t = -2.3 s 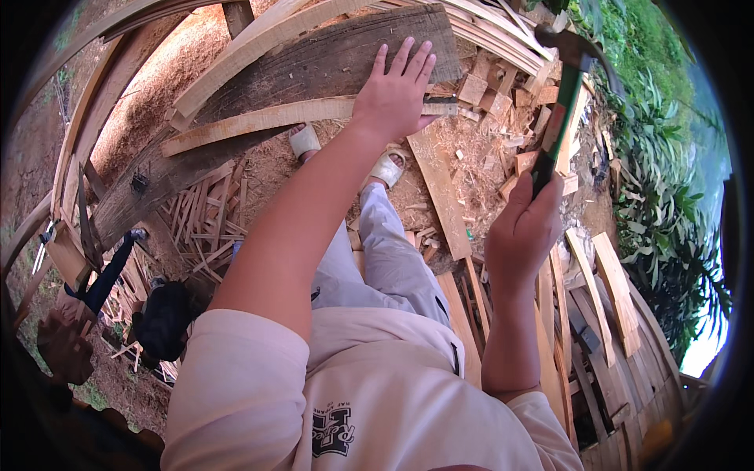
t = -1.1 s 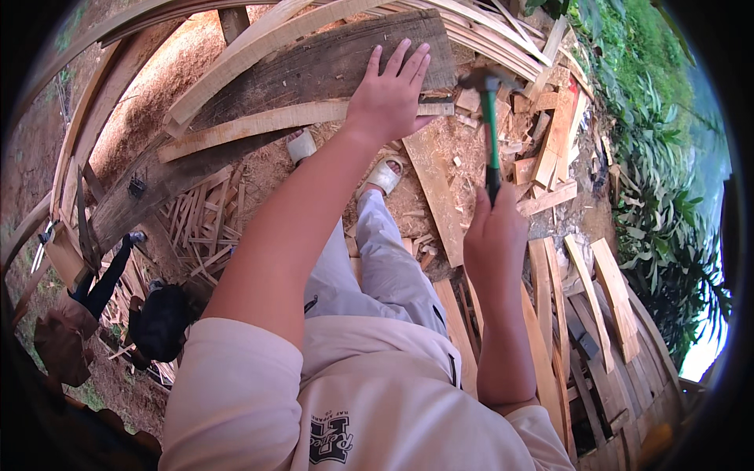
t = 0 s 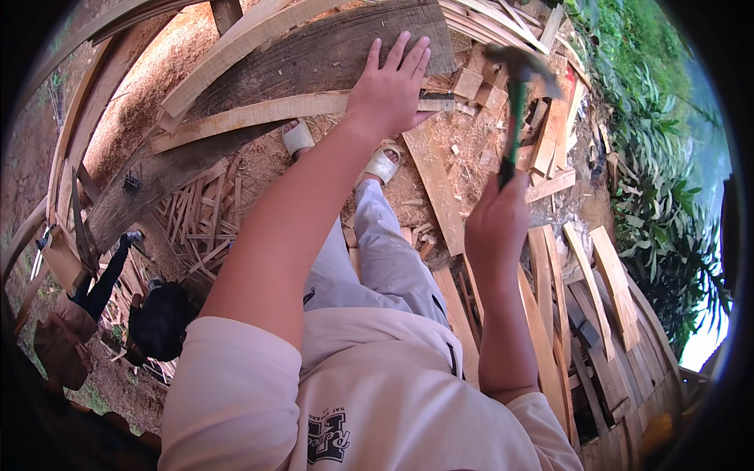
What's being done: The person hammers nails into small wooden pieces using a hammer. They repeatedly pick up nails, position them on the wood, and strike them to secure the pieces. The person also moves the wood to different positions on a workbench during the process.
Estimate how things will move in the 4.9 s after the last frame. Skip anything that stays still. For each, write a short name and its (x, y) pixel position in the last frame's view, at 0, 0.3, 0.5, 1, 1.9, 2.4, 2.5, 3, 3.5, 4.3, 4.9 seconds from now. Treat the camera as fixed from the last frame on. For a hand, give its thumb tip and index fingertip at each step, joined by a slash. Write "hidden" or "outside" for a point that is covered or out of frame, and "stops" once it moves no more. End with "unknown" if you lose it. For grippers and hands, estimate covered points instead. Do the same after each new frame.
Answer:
claw hammer with green and black handle: (516, 113) (513, 110) (546, 108) (479, 127) (480, 129) (542, 116) (479, 123) (515, 118) (561, 112) (472, 123) (535, 199)
left hand: (426, 105)/(425, 45) (427, 112)/(428, 52) (429, 116)/(430, 56) (427, 116)/(429, 56) (412, 98)/(431, 55) (411, 85)/(431, 47) (409, 81)/(430, 43) (409, 87)/(429, 49) stops
right hand: (493, 173)/(500, 183) (489, 175)/(495, 186) (502, 175)/(506, 188) (482, 180)/(489, 189) (482, 182)/(489, 192) (498, 173)/(503, 185) (484, 173)/(492, 184) (489, 172)/(496, 181) (506, 168)/(509, 179) (480, 167)/(491, 176) (481, 203)/(487, 207)

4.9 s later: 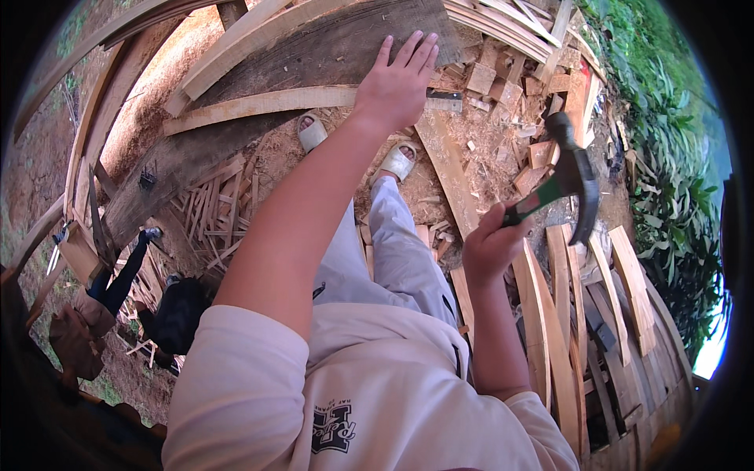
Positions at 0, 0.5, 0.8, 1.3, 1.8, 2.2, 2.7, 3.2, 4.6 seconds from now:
claw hammer with green and black handle: (547, 193) (505, 117) (540, 160) (521, 240) (626, 207) (637, 170) (609, 150) (654, 355) (599, 328)
L-shaped wooden frame piece: (312, 97) (313, 98) (307, 96) (284, 136) (430, 182) (213, 217) (117, 238) (184, 142) (223, 55)
left hand: (415, 85)/(433, 47) (414, 86)/(431, 48) (407, 91)/(426, 50) (369, 136)/(379, 119) (363, 247)/(362, 162) (226, 316)/(211, 267) (166, 299)/(159, 267) (199, 217)/(181, 170) (270, 213)/(187, 120)
right hand: (491, 198)/(498, 202) (493, 178)/(500, 184) (512, 209)/(514, 218) (490, 260)/(485, 272) (521, 264)/(560, 222) (569, 238)/(567, 222) (534, 271)/(536, 254) (516, 409)/(493, 397) (473, 364)/(452, 343)

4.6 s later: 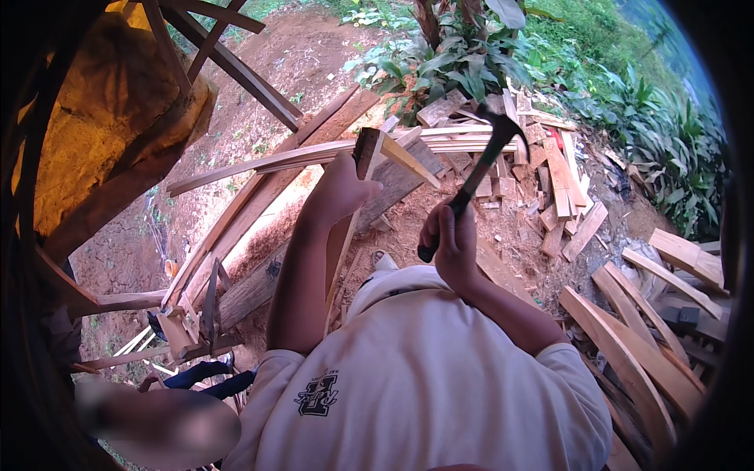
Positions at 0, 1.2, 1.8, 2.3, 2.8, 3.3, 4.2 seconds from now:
claw hammer with green and black handle: (478, 174) (461, 175) (503, 177) (478, 152) (464, 154) (488, 204) (540, 299)
L-shaped wooden frame piece: (366, 155) (335, 136) (281, 214) (334, 200) (326, 182) (273, 223) (267, 214)
left hand: (378, 187)/(353, 175) (349, 163)/(333, 149) (293, 244)/(289, 216) (324, 242)/(316, 209) (326, 217)/(324, 207) (284, 233)/(286, 235) (272, 220)/(272, 222)
right hand: (445, 208)/(440, 215) (436, 210)/(438, 213) (483, 193)/(489, 203) (454, 182)/(464, 175) (451, 205)/(459, 175) (478, 239)/(488, 234) (516, 323)/(526, 326)

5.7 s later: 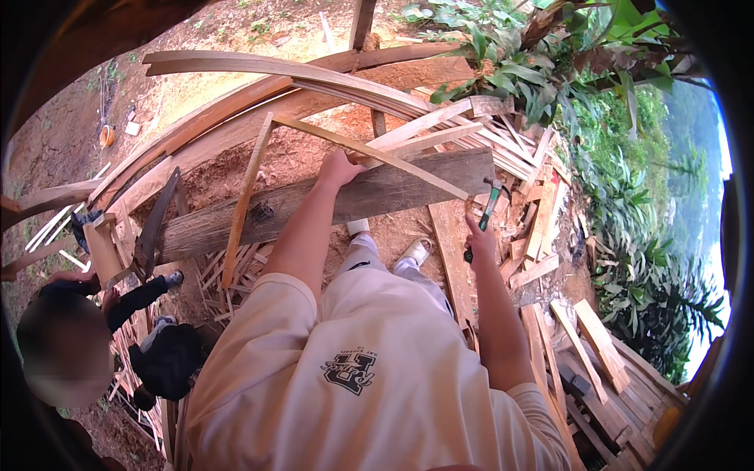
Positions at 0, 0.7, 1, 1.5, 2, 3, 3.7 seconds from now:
claw hammer with green and black handle: (487, 212) (489, 171) (489, 151) (471, 129) (466, 136) (534, 268) (504, 329)
L-shaped wooden frame piece: (267, 127) (259, 129) (252, 137) (260, 141) (273, 124) (268, 132) (268, 132)
pair of light wooden slats: (416, 135) (428, 142) (442, 159) (442, 238) (442, 368) (499, 239) (451, 119)
left hand: (366, 170)/(345, 160) (399, 179)/(377, 174) (426, 194)/(402, 189) (414, 272)/(383, 267) (363, 377)/(345, 377) (410, 265)/(406, 273) (466, 167)/(462, 175)
right hand: (466, 216)/(476, 230) (465, 177)/(476, 182) (468, 159)/(474, 164) (453, 140)/(458, 146) (433, 152)/(437, 156) (523, 268)/(519, 276) (490, 330)/(485, 338)

